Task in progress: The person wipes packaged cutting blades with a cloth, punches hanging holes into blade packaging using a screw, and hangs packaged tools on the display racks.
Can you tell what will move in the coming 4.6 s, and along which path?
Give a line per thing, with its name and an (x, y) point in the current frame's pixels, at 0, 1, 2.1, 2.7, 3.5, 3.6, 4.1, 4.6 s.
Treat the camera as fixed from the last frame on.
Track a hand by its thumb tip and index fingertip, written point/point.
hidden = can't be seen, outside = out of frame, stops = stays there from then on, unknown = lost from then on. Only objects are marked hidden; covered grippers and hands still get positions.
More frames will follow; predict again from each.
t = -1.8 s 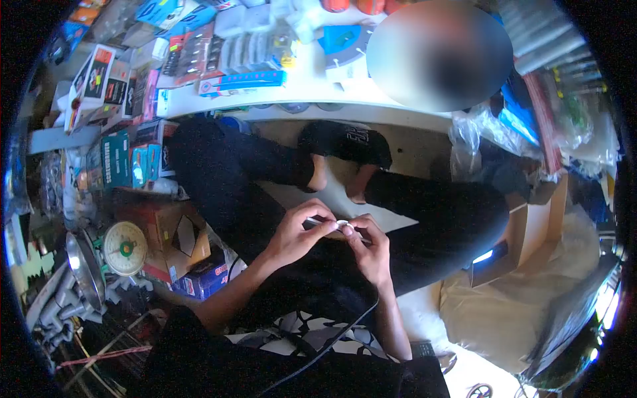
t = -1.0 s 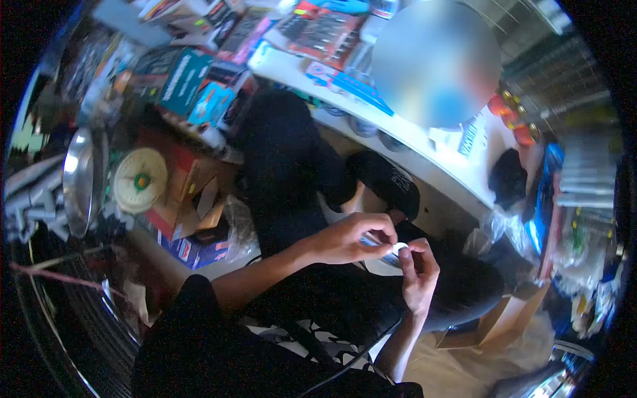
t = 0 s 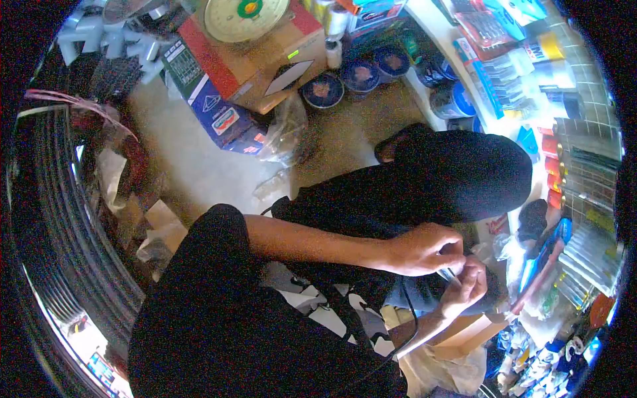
white and blue EHWA blade package: (450, 276) (431, 236) (430, 241) stops
clear plastic bag of screws: (287, 131) (290, 127) (327, 153) (328, 155) (320, 159) (319, 159) (327, 152) (323, 155)
left hand: (460, 263)/(453, 257) (288, 141)/(279, 131) (312, 161)/(309, 153) (312, 156)/(314, 150) (300, 168)/(293, 149) (291, 162)/(287, 153) (312, 161)/(304, 146) (300, 151)/(295, 141)
right hand: (475, 268)/(462, 264) (481, 217)/(469, 219) (480, 226)/(470, 216) stops

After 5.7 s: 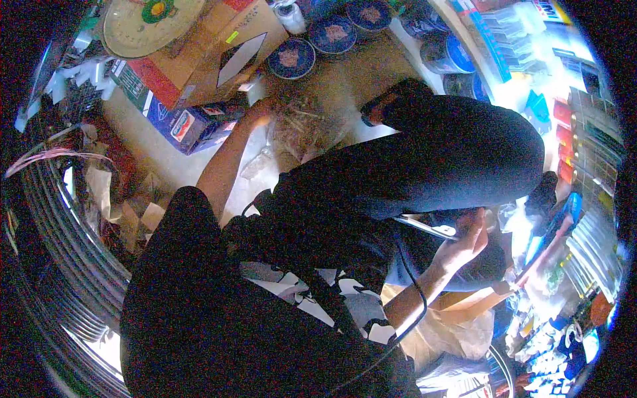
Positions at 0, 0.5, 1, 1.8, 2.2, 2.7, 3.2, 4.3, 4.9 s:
white and blue EHWA blade package: (428, 226) (426, 225) (426, 223) (441, 282) (418, 258) (422, 244) (424, 244) (495, 265) (512, 268)
clear plastic bag of screws: (301, 125) (301, 125) (301, 128) (311, 112) (304, 117) (285, 107) hidden hidden hidden
left hand: (280, 106)/(281, 101) (280, 109)/(280, 105) (274, 127)/(274, 119) (334, 134)/(330, 119) (304, 129)/(302, 119) (271, 107)/(264, 91) (301, 132)/(296, 123) (348, 85)/(343, 75) (431, 86)/(425, 78)
right hand: (481, 213)/(468, 205) (478, 214)/(471, 202) (481, 211)/(476, 197) (504, 273)/(484, 270) (461, 238)/(442, 243) (458, 226)/(451, 223) (461, 226)/(452, 223) (485, 284)/(488, 273) (501, 288)/(503, 278)

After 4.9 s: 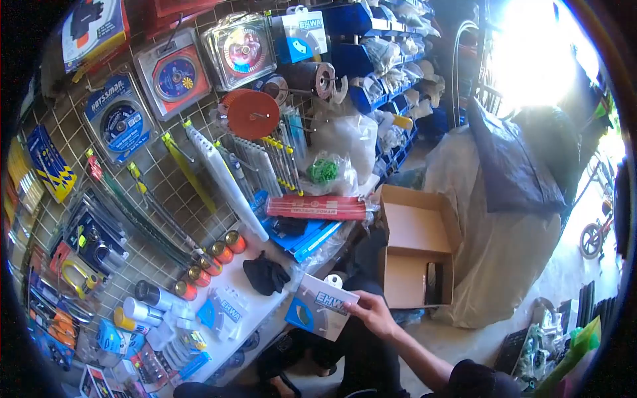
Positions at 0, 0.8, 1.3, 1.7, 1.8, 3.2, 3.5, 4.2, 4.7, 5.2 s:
white and blue EHWA blade package: (320, 306) (336, 322) (314, 348) (313, 356) (312, 366) (349, 374) (331, 349) (304, 305) (299, 318) (312, 316)
left hand: (240, 389)/(238, 391) outside (273, 335)/(278, 330) (296, 339)/(297, 338) (293, 349)/(297, 348) (303, 370)/(307, 359) (308, 345)/(309, 341) (287, 291)/(284, 291) (284, 300)/(279, 300) (297, 306)/(288, 305)
right hand: (346, 304)/(341, 297) (358, 292)/(351, 294) (331, 318)/(330, 312) (325, 332)/(324, 324) (326, 340)/(324, 332) unknown

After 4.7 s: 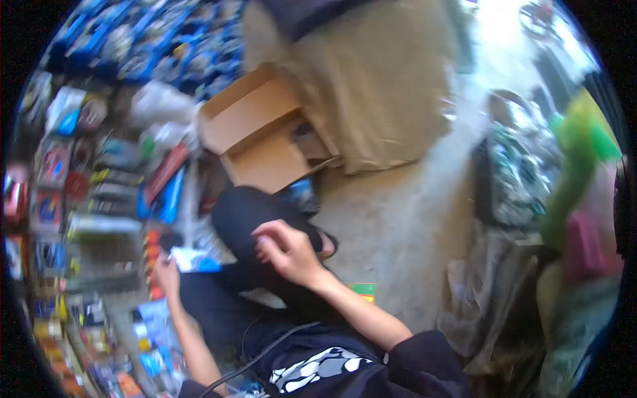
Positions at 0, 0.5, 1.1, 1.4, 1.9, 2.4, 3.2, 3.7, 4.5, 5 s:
white and blue EHWA blade package: (195, 261) (191, 256) (174, 258) (167, 260) (176, 271) (173, 268) (142, 202) (149, 189) (173, 228) (194, 202)
left hand: (172, 257)/(171, 259) (173, 257)/(171, 260) (168, 262)/(165, 262) (159, 271)/(158, 271) (158, 278)/(157, 278) (158, 276)/(157, 277) (124, 210)/(125, 207) (132, 199)/(135, 198) (154, 227)/(158, 226) unknown
right hand: (262, 239)/(257, 233) (261, 235)/(260, 225) (93, 142)/(104, 88) (107, 131)/(114, 87) (224, 147)/(225, 134) (207, 167)/(206, 162) (154, 190)/(157, 182) (158, 180)/(160, 172) (297, 313)/(293, 291) unknown

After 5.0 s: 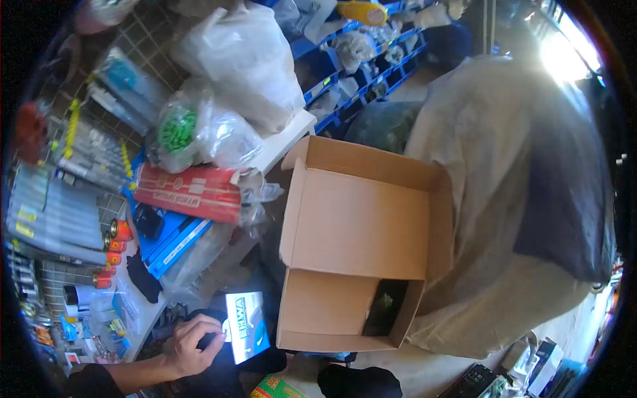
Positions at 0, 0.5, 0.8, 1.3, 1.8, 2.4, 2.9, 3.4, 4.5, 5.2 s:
white and blue EHWA blade package: (215, 354) (249, 308) (244, 343) (235, 365) (218, 361) (228, 362) (229, 364) (240, 372) (101, 199) hidden

